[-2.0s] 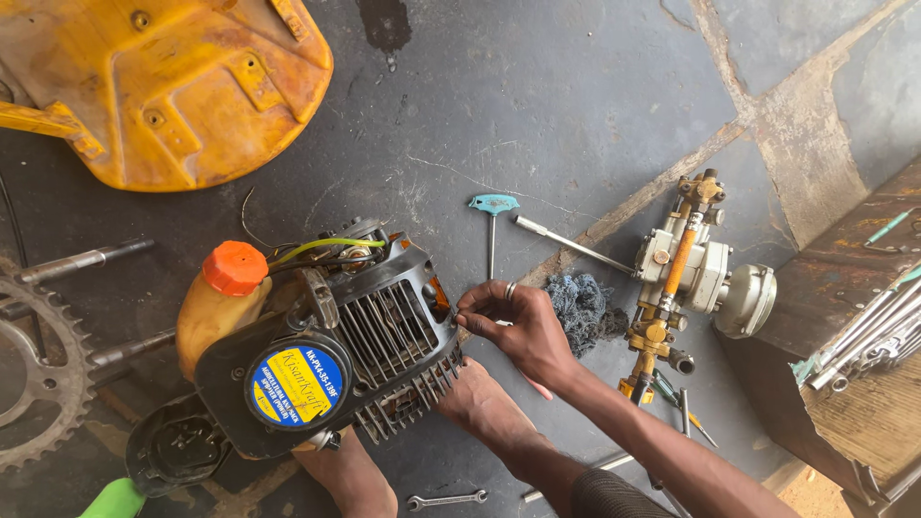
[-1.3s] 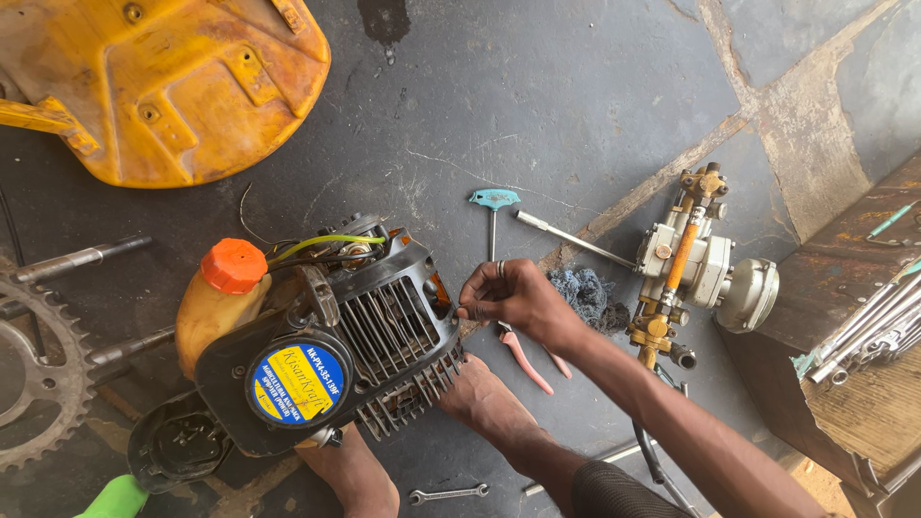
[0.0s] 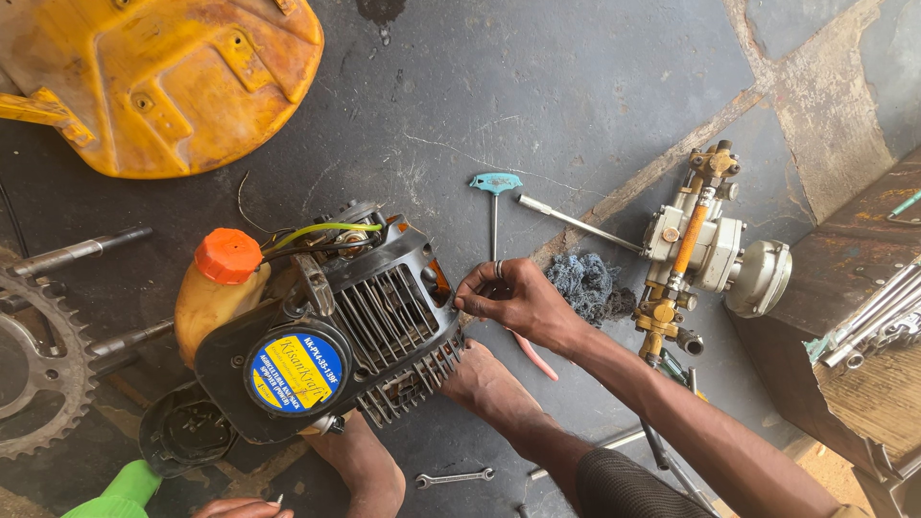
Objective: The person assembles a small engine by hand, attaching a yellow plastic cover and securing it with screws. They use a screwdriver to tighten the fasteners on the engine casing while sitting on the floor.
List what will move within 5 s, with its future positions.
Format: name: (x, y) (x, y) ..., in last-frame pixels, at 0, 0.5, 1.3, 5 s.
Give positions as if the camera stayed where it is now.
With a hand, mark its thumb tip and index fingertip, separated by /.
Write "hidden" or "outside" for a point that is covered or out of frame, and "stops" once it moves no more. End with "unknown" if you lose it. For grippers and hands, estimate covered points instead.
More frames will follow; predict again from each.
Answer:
small metal screw: (279, 499) (280, 502) (286, 494) (420, 225)
left hand: (277, 513)/(274, 491) outside/(278, 500) (295, 517)/(290, 504) unknown
right hand: (461, 306)/(458, 303) (464, 302)/(461, 303) (466, 303)/(465, 301) (433, 219)/(424, 216)

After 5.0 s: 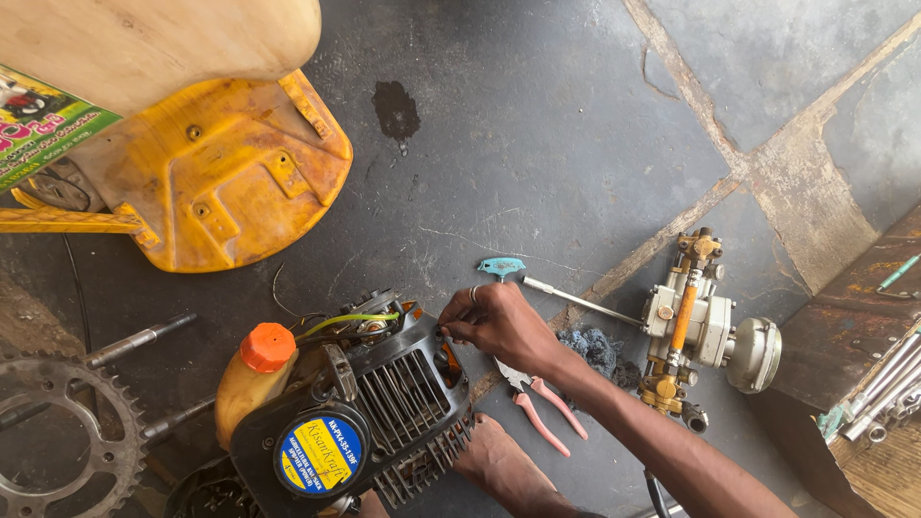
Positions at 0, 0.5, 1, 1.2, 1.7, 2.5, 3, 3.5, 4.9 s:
small metal screw: (439, 332) (441, 332) (440, 334) (442, 336) (493, 357) hidden hidden hidden hidden
right hand: (451, 327)/(442, 324) (450, 332)/(445, 329) (452, 330)/(446, 329) (456, 332)/(449, 330) (478, 336)/(476, 334) outside outside outside unknown

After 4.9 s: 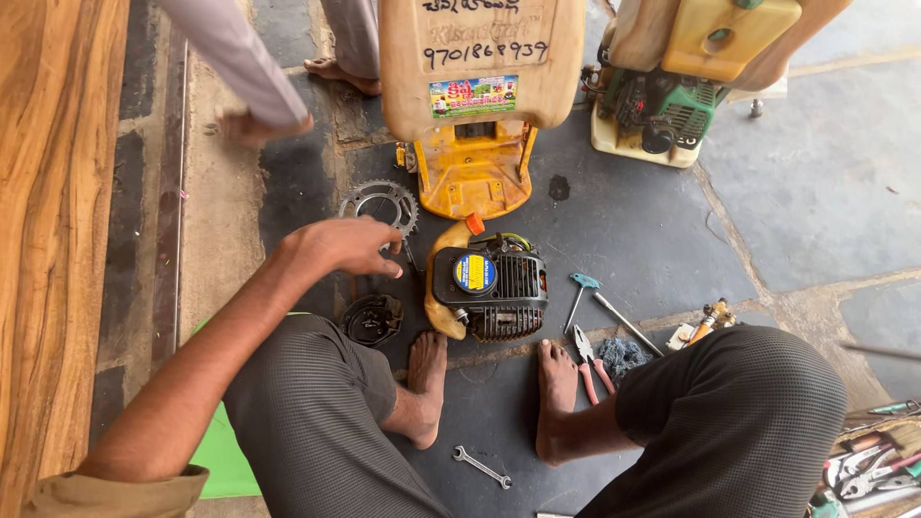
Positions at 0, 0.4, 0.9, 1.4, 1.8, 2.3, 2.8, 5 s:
screwdriver with green handle and yellow shaft: (889, 354) (700, 191) (592, 138) (576, 189) (581, 213) (577, 217) (571, 227) hidden
left hand: (398, 276)/(393, 251) (541, 299)/(551, 226) (578, 213)/(563, 214) (566, 237)/(561, 235) (566, 251)/(561, 251) stops
right hand: (836, 335)/(866, 307) (676, 200)/(692, 170) (587, 135)/(596, 93) (574, 182)/(574, 168) (582, 210)/(579, 202) (581, 217)/(573, 208) (579, 219)/(577, 214) unknown

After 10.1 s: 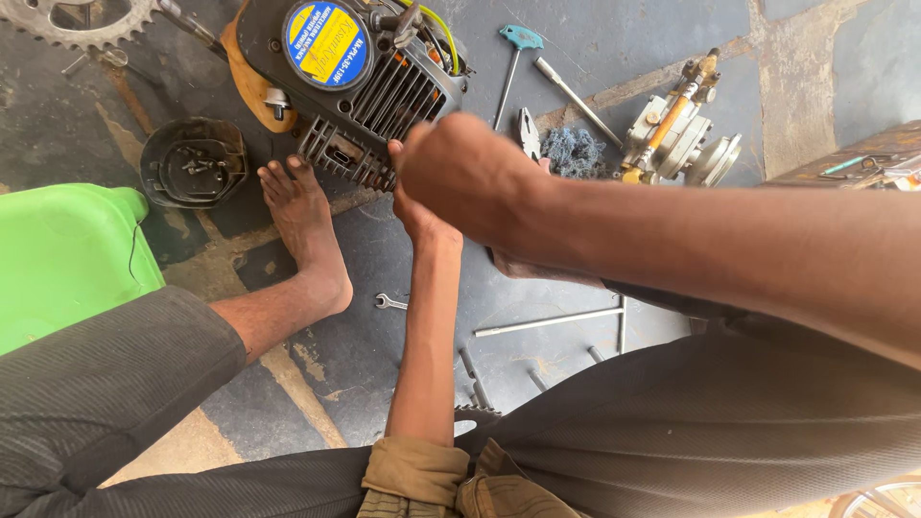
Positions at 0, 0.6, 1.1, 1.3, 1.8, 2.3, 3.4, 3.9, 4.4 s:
small black engine with yellow fuel tank: (345, 69) (346, 73) (345, 71) (340, 75) (339, 71) (315, 69) (291, 51) (268, 43) (289, 48)
screwdriver with green handle and yellow shaft: hidden hidden hidden hidden hidden (396, 149) (406, 131) (402, 112) (442, 123)
left hand: (395, 149)/(416, 134) (399, 153)/(417, 136) (396, 152)/(414, 139) (415, 151)/(431, 142) (384, 148)/(413, 145) (363, 139)/(378, 143) (320, 124)/(360, 163) (299, 111)/(343, 135) (337, 121)/(381, 135)
right hand: (456, 181)/(446, 156) (453, 168)/(442, 144) (439, 170)/(426, 143) (432, 176)/(427, 162) (447, 160)/(459, 150) (410, 163)/(408, 120) (416, 146)/(419, 142) (437, 125)/(394, 106) (432, 126)/(458, 138)

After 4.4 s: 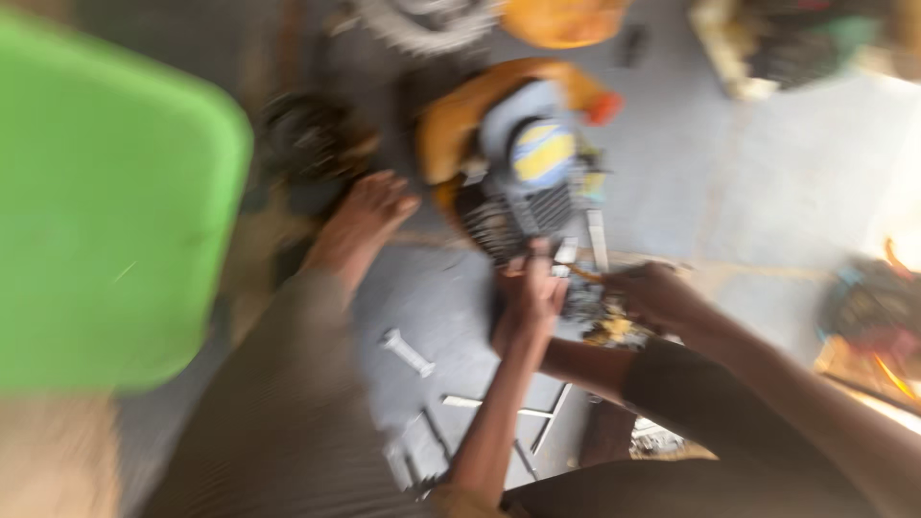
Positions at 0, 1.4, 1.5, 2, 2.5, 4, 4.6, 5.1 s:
small black engine with yellow fuel tank: (515, 161) (514, 175) (510, 174) (503, 163) (504, 162) (529, 192) (516, 175) (517, 189)
screwdriver with green handle and yellow shaft: (604, 282) (590, 278) (592, 275) (605, 279) (587, 283) hidden (613, 316) (607, 325)
left hand: (532, 237)/(535, 253) (526, 242)/(533, 248) (525, 243)/(529, 245) (526, 245)/(522, 236) (531, 245)/(523, 237) (518, 247)/(501, 261) (444, 211)/(413, 201) (465, 269)/(460, 260)
right hand: (601, 282)/(605, 295) (583, 320)/(592, 287) (581, 309)/(592, 277) (593, 330)/(613, 281) (584, 279)/(591, 290) (614, 327)/(597, 313) (636, 320)/(615, 307) (612, 333)/(607, 317)

